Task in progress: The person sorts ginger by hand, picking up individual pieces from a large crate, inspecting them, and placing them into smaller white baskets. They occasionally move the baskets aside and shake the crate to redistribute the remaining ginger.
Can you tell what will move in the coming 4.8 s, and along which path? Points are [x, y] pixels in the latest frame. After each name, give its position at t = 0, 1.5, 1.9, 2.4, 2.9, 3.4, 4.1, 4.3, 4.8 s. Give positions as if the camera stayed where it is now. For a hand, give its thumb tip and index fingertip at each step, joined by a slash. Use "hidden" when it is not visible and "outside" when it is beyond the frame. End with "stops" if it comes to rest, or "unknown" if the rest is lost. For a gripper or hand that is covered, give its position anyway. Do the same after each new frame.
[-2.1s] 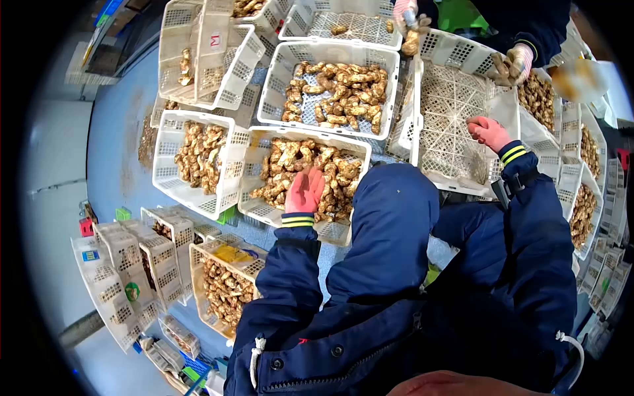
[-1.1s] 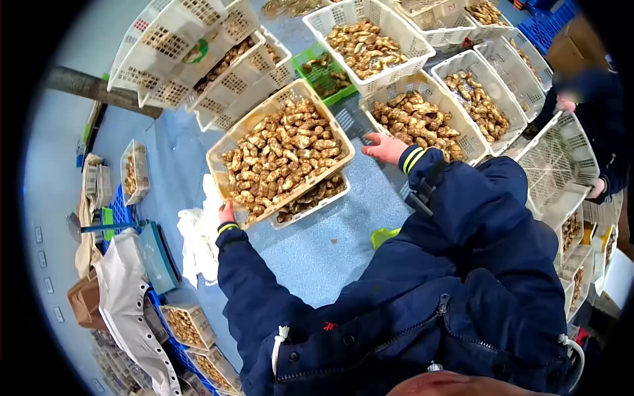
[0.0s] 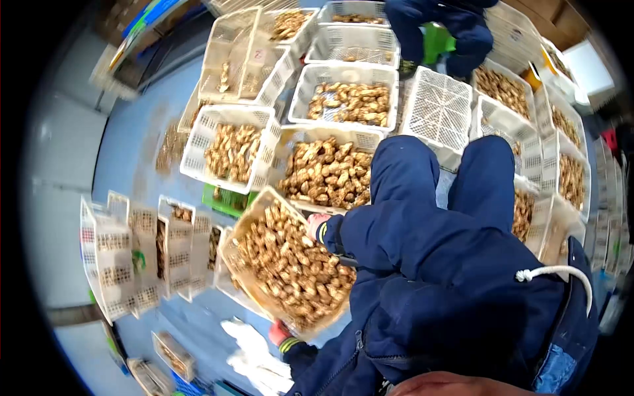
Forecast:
tan plastic crate of ginger: [289, 263] [444, 99] [445, 108] stops
pale stubby ginger piece: hidden hidden hidden hidden hidden hidden [451, 120] [453, 123] [407, 91]
left hand: [281, 321]/[281, 320] [394, 69]/[395, 85] [418, 98]/[410, 104] [291, 137]/[302, 134] [352, 78]/[362, 75] [455, 126]/[462, 133] [441, 108]/[449, 109] [444, 108]/[452, 112] [403, 88]/[414, 91]
right hand: [309, 226]/[313, 220] [495, 92]/[495, 94] [487, 102]/[485, 103] [498, 91]/[490, 89] [490, 104]/[484, 102] [470, 117]/[468, 117] [472, 116]/[469, 108] [480, 115]/[475, 106] [468, 125]/[470, 123]

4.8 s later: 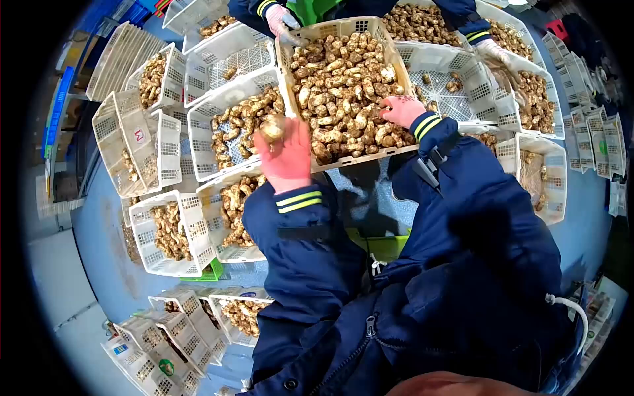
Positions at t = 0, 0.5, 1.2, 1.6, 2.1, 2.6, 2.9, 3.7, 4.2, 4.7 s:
small ginger piece: hidden [356, 108] [339, 136] hidden hidden hidden hidden hidden hidden hidden
long brown ginger piece: hidden hidden hidden [366, 124] [339, 122] [351, 120] [352, 116] [327, 119] [323, 126] [286, 126]
left hand: [262, 133]/[282, 119] [305, 124]/[316, 119] [324, 128]/[332, 124] [266, 127]/[287, 112] [332, 125]/[334, 119] [342, 133]/[349, 127] [342, 130]/[350, 132] [311, 122]/[316, 117] [309, 121]/[315, 114] [272, 130]/[288, 117]
right hand: [380, 112]/[384, 103] [358, 103]/[354, 99] [371, 99]/[366, 96] [375, 126]/[368, 122] [345, 115]/[343, 126] [357, 102]/[346, 93] [356, 107]/[345, 91] [350, 127]/[329, 98] [366, 90]/[356, 80] [394, 80]/[392, 75]

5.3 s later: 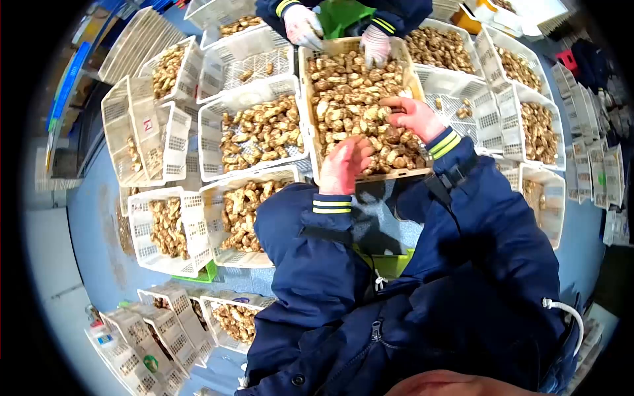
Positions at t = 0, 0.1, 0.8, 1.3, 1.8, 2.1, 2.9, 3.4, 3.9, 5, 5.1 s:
short plump ginger piece: [381, 113] [366, 125] [339, 153] hidden hidden hidden hidden hidden hidden hidden hidden
large thick brown ginger piece: hidden hidden hidden hidden hidden hidden hidden [373, 105] [344, 143] [210, 197] [217, 217]
left hand: [345, 138]/[355, 133] [347, 136]/[359, 132] [338, 145]/[335, 138] [305, 148]/[306, 139] [310, 144]/[313, 135] [301, 144]/[307, 134] [339, 140]/[348, 134] [340, 140]/[345, 134] [326, 137]/[333, 130] [191, 206]/[199, 184] [200, 222]/[205, 208]
right hand: [395, 119]/[385, 104] [386, 132]/[374, 113] [344, 158]/[335, 141] [293, 80]/[289, 82] [394, 78]/[389, 78] [401, 100]/[400, 101] [389, 130]/[386, 126] [390, 101]/[382, 91] [380, 119]/[369, 113] [400, 117]/[399, 114] [402, 131]/[404, 124]

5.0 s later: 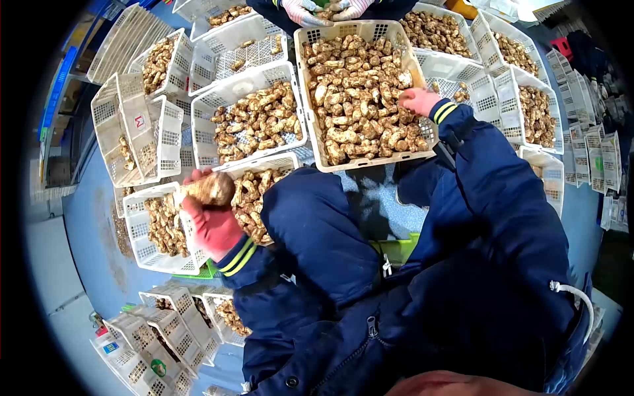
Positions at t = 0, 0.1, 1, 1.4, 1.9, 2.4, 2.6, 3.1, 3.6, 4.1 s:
large thick brown ginger piece: [210, 189] [217, 210] hidden hidden hidden hidden hidden hidden hidden hidden
pale yellowish ginger piece: hidden [404, 112] [392, 135] [361, 141] hidden hidden hidden hidden hidden hidden
slender pale ginger piece: hidden hidden hidden hidden [379, 120] [360, 117] [355, 113] [296, 113] hidden hidden
left hand: [190, 199]/[197, 175] [199, 217]/[204, 201] [379, 146]/[381, 140] [350, 137]/[360, 133] [338, 109]/[338, 107] [365, 123]/[361, 123] [363, 122]/[347, 116] [291, 130]/[281, 123] [283, 131]/[279, 122] [289, 124]/[286, 117]
right hand: [402, 100]/[400, 97] [403, 113]/[404, 107] [398, 119]/[392, 111] [404, 104]/[403, 103] [387, 112]/[382, 108] [387, 89]/[377, 88] [376, 105]/[362, 93] [301, 93]/[293, 88] [334, 62]/[328, 63] [346, 106]/[341, 86]

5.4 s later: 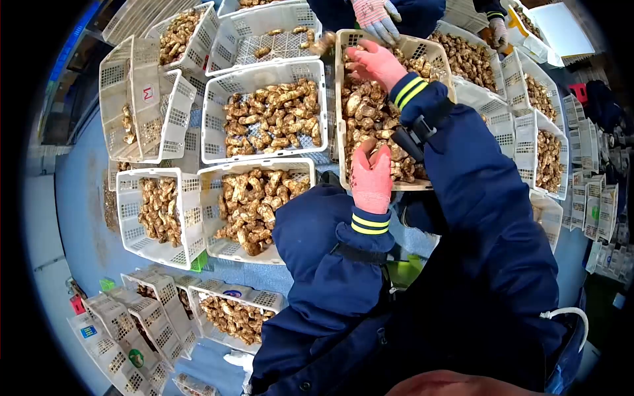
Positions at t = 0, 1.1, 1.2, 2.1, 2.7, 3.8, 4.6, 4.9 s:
elongated mottled ginger piece: hidden [375, 123] [373, 130] [383, 102] [373, 111] [382, 104] [393, 125] [386, 131]
left hand: [387, 147]/[378, 139] [391, 148]/[395, 147] [388, 147]/[392, 145] [382, 144]/[387, 140] [392, 146]/[398, 143] [400, 150]/[408, 147] [381, 138]/[391, 135] [377, 139]/[363, 125]
right hand: [353, 55]/[352, 51] [381, 121]/[366, 112] [370, 111]/[360, 107] [392, 94]/[377, 97] [381, 115]/[372, 108] [391, 108]/[379, 98] [410, 112]/[386, 106] [409, 141]/[402, 111]

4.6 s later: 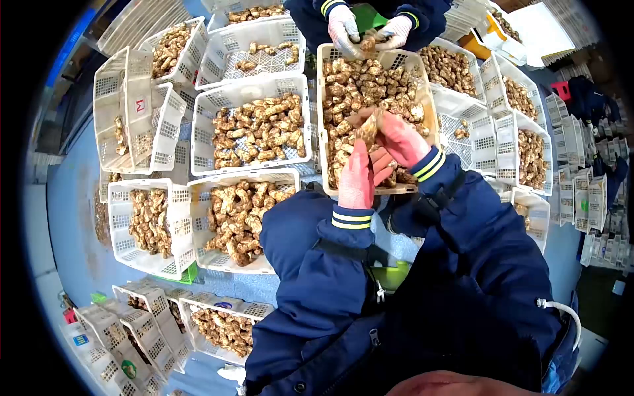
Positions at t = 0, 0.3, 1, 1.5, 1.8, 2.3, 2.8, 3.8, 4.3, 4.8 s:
elongated mottled ginger piece: [369, 130] [362, 136] [375, 142] [376, 144] [381, 149] [379, 146] [383, 154] [386, 156] [372, 147] [378, 165]
left hand: [358, 142]/[368, 140] [354, 143]/[342, 131] [375, 148]/[363, 131] [374, 149]/[361, 132] [385, 156]/[374, 133] [381, 152]/[370, 134] [376, 144]/[370, 143] [365, 142]/[370, 135] [370, 145]/[361, 133] [371, 148]/[376, 136]
right hand: [383, 116]/[362, 113] [384, 143]/[377, 116] [394, 145]/[396, 137] [405, 166]/[401, 157] [405, 152]/[400, 146] [401, 159]/[398, 152] [395, 167]/[383, 133] [402, 150]/[394, 129] [408, 137]/[399, 125] [407, 57]/[400, 53]

